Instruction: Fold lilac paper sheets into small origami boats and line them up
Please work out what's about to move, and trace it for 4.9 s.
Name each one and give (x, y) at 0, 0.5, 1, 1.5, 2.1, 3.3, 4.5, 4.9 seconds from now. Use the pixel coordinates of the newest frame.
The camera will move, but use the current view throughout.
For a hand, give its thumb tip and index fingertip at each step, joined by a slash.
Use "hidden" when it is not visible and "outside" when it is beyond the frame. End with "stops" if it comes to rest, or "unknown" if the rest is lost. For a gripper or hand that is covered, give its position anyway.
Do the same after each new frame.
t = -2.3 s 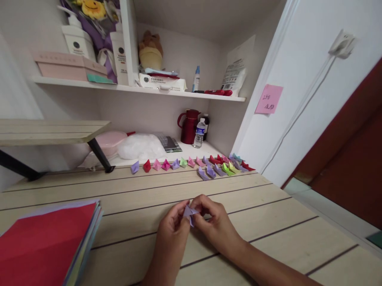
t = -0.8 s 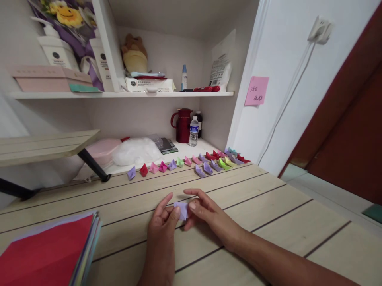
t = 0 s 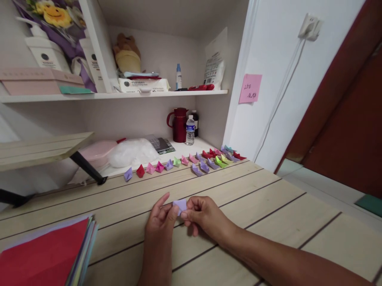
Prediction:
left hand: (176, 203)/(167, 195) (177, 205)/(179, 208) (177, 205)/(182, 208) (174, 203)/(180, 207) (178, 205)/(178, 211) (175, 206)/(178, 205) (176, 206)/(180, 209) (174, 208)/(176, 212)
right hand: (177, 214)/(189, 218) (175, 228)/(185, 219) (176, 225)/(183, 223) (180, 212)/(187, 224) (188, 209)/(182, 210) (181, 210)/(188, 221) (180, 211)/(185, 221) (178, 218)/(185, 216)

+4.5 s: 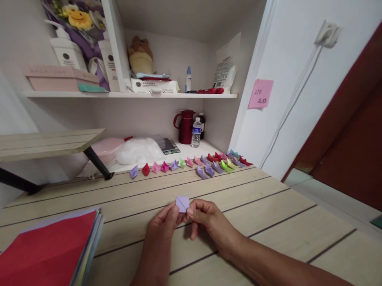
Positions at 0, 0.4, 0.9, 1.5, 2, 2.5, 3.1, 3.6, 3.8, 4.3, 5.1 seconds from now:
folded lilac origami paper: (183, 204) (181, 206) (186, 207) (185, 209) (185, 208) (179, 207) (191, 199) (191, 200) (190, 201) (187, 205) (183, 212)
left hand: (180, 206)/(183, 209) (178, 207)/(179, 211) (183, 208)/(182, 218) (181, 209)/(181, 210) (184, 209)/(183, 219) (177, 210)/(175, 214) (176, 207)/(177, 211) (181, 208)/(184, 210) (182, 208)/(185, 211) (181, 208)/(186, 216) (179, 207)/(178, 227)
right hand: (185, 210)/(189, 221) (182, 218)/(189, 216) (186, 216)/(190, 224) (182, 220)/(192, 225) (185, 219)/(190, 224) (191, 211)/(188, 195) (195, 197)/(196, 204) (195, 197)/(197, 206) (195, 197)/(196, 206) (192, 201)/(191, 208) (197, 209)/(185, 211)

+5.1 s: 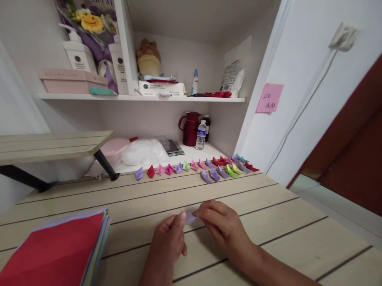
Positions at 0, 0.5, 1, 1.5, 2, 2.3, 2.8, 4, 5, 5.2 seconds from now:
folded lilac origami paper: (190, 218) (184, 212) (193, 218) (192, 219) (190, 218) (192, 221) (195, 221) (191, 223) (200, 210) (198, 210)
left hand: (186, 213)/(184, 232) (183, 212)/(184, 231) (187, 213)/(185, 234) (192, 219)/(197, 217) (189, 218)/(195, 219) (188, 217)/(190, 219) (197, 223)/(191, 218) (190, 225)/(189, 230) (191, 218)/(194, 220) (192, 218)/(196, 223)
right hand: (204, 216)/(192, 217) (199, 215)/(193, 198) (200, 218)/(194, 206) (199, 218)/(195, 209) (190, 231)/(189, 210) (193, 221)/(194, 221) (195, 221)/(199, 224) (195, 223)/(194, 211) (203, 206)/(202, 209) (201, 208)/(201, 211)

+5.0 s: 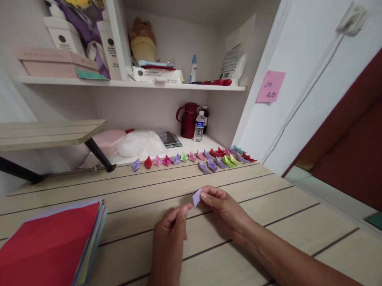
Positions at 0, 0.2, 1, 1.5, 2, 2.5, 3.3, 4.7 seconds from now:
folded lilac origami paper: (197, 198) (195, 199) (192, 210) (191, 210) (185, 203) (191, 218) (188, 208) (191, 209)
left hand: (188, 206)/(191, 208) (189, 206)/(193, 211) (193, 208)/(188, 222) (189, 207)/(179, 223) (190, 208)/(182, 219) (185, 203)/(188, 216) (189, 208)/(177, 224) (184, 208)/(184, 204)
right hand: (200, 194)/(200, 197) (199, 196)/(198, 199) (197, 204)/(191, 203) (197, 205)/(193, 196) (195, 204)/(192, 198) (194, 227)/(187, 208) (193, 207)/(193, 208) (192, 213)/(191, 206)

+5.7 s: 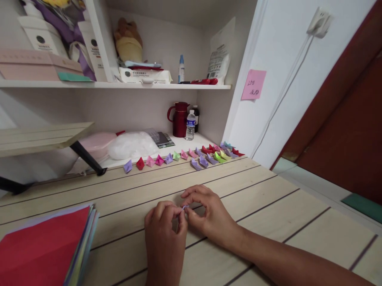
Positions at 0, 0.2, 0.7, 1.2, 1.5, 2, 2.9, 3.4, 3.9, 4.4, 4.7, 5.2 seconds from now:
folded lilac origami paper: (185, 208) (186, 209) (184, 210) (182, 210) (188, 194) (187, 194) (178, 200) (180, 208) (177, 203) stops
left hand: (181, 213)/(184, 218) (182, 214)/(184, 219) (184, 210)/(182, 215) (178, 205)/(177, 206) (172, 200)/(171, 201) (177, 204)/(179, 203) (177, 202)/(177, 201) (180, 204)/(179, 203) (178, 207)/(175, 204) (173, 200)/(178, 198) (173, 200)/(178, 199) (175, 205)/(178, 200)
right hand: (187, 209)/(184, 210) (188, 210)/(185, 212) (187, 210)/(185, 212) (183, 206)/(185, 206) (190, 189)/(190, 191) (190, 189)/(190, 193) (181, 208)/(178, 193) (186, 213)/(175, 203) (182, 212)/(179, 189) (187, 211)/(178, 196) (183, 216)/(176, 199) (187, 212)/(177, 202)

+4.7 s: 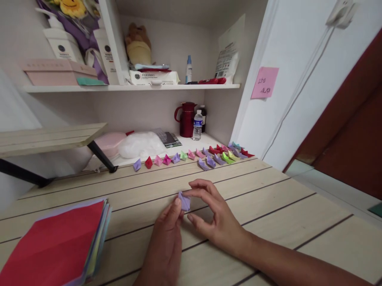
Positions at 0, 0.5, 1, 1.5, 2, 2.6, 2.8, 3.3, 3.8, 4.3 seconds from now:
folded lilac origami paper: (184, 203) (185, 203) (185, 203) (185, 204) (185, 204) (184, 204) (187, 203) (191, 206) (191, 215) (190, 214)
left hand: (181, 198)/(186, 197) (183, 203)/(186, 199) (177, 202)/(181, 195) (180, 200)/(188, 199) (186, 203)/(188, 203) (181, 201)/(186, 201) (179, 201)/(179, 201) (190, 210)/(192, 211) (186, 208)/(188, 206) (185, 208)/(188, 207)
right hand: (191, 215)/(184, 197) (194, 211)/(185, 200) (196, 212)/(184, 204) (198, 211)/(186, 205) (198, 209)/(189, 205) (193, 203)/(190, 206) (195, 198)/(193, 202) (194, 204)/(192, 210) (193, 205)/(190, 211) (189, 206)/(190, 209)

